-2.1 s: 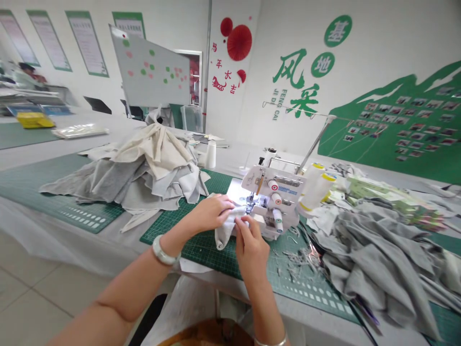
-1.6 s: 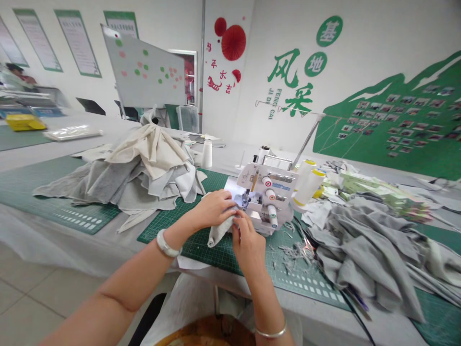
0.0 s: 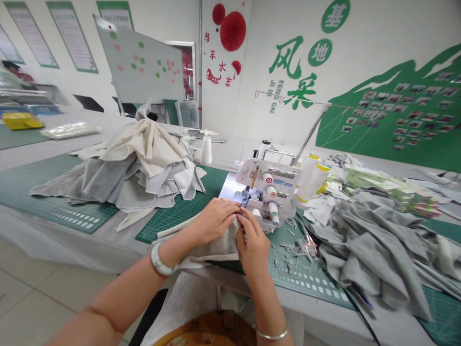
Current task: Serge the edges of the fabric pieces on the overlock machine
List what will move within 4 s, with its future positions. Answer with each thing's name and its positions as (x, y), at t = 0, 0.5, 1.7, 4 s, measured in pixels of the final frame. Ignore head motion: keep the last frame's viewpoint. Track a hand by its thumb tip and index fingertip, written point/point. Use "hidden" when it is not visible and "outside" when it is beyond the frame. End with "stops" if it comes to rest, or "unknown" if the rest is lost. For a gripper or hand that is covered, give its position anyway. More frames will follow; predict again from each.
cream fabric piece: (216, 248) (211, 247) (199, 246) (196, 233)
left hand: (236, 216)/(243, 213) (234, 221)/(245, 221) (239, 222)/(246, 214) (238, 161)/(239, 166)

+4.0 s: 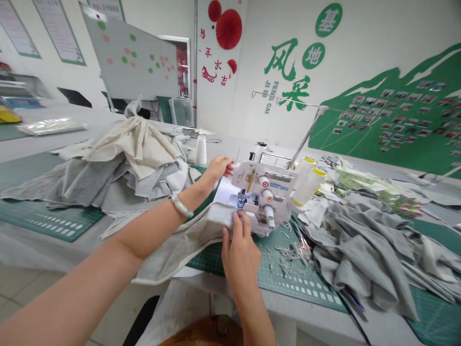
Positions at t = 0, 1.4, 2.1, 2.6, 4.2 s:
cream fabric piece: (189, 240) (187, 257) (185, 251) (186, 250) (188, 242)
left hand: (234, 164)/(234, 168) (236, 228)/(238, 216) (236, 225)/(239, 213) (236, 229)/(238, 215) (253, 164)/(245, 171)
right hand: (229, 229)/(234, 214) (229, 236)/(237, 212) (228, 237)/(236, 212) (229, 239)/(233, 213) (231, 243)/(235, 214)

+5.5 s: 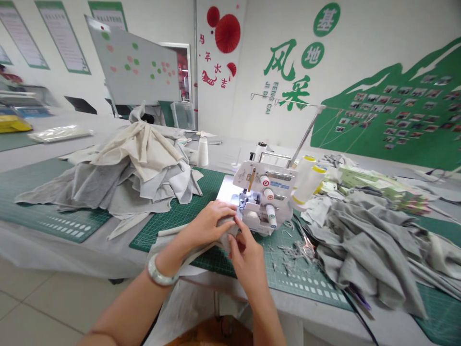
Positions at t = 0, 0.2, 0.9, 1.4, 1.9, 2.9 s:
cream fabric piece: (199, 253) (199, 251) (217, 237) (194, 230) (182, 224) (181, 224)
left hand: (233, 223)/(240, 217) (234, 223)/(240, 216) (222, 229)/(230, 212) (196, 209)/(204, 196) (235, 213)/(240, 211) (235, 215)/(240, 210)

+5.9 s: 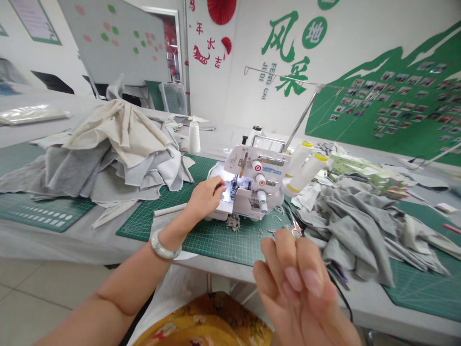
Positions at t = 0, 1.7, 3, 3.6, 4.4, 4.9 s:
cream fabric piece: (169, 218) (170, 217) (172, 227) (182, 235) stops
small rose-gold scissors: (296, 229) (327, 231) (268, 231) (252, 231) (254, 230) (277, 224)
left hand: (224, 188)/(225, 191) (219, 187)/(218, 188) (217, 221)/(213, 228) (233, 240)/(230, 253) (233, 242)/(228, 257) (219, 238)/(217, 242)

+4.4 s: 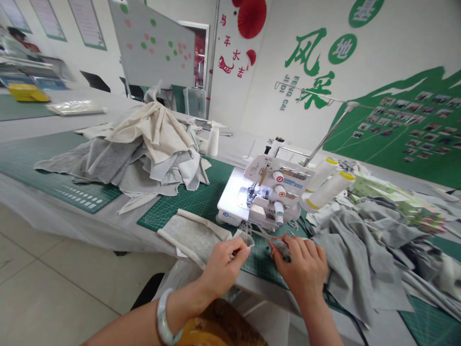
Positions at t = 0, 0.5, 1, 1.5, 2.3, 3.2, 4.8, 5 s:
cream fabric piece: (195, 235) (193, 232) (178, 196) (187, 155) (195, 191) stops
small rose-gold scissors: (269, 239) (294, 237) (325, 248) (338, 243) (316, 241) (287, 238) (280, 232) (280, 232)
gray fabric piece: hidden hidden hidden hidden hidden hidden (380, 220) (368, 227)
left hand: (249, 248)/(243, 262) (233, 242)/(230, 245) (185, 174)/(183, 173) (194, 153)/(193, 133) (280, 255)/(284, 258) (271, 261)/(267, 255) (277, 276)/(280, 265) (280, 272)/(288, 262)
right hand: (273, 240)/(281, 241) (289, 239)/(297, 248) (318, 252)/(316, 256) (327, 245)/(321, 247) (327, 246)/(321, 249) (297, 243)/(293, 237) (409, 206)/(410, 209) unknown

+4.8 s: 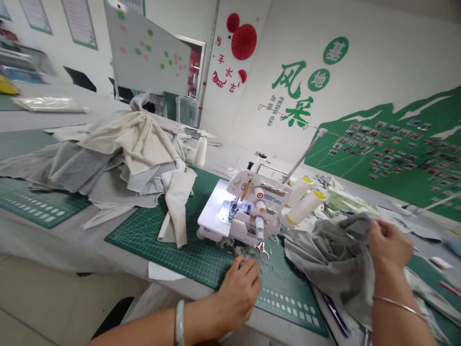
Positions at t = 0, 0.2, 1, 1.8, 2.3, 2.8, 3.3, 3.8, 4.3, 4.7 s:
cream fabric piece: (176, 202) (176, 202) (176, 202) (159, 156) (99, 142) (74, 215) stops
gray fabric piece: (349, 235) (339, 243) (243, 317) (255, 317) (252, 309) (215, 282) (196, 289) (200, 284) (168, 241) (164, 239)
left hand: (256, 297)/(259, 284) (259, 293)/(267, 281) (222, 302)/(223, 300) (148, 146)/(151, 147) (196, 224)/(208, 197) unknown

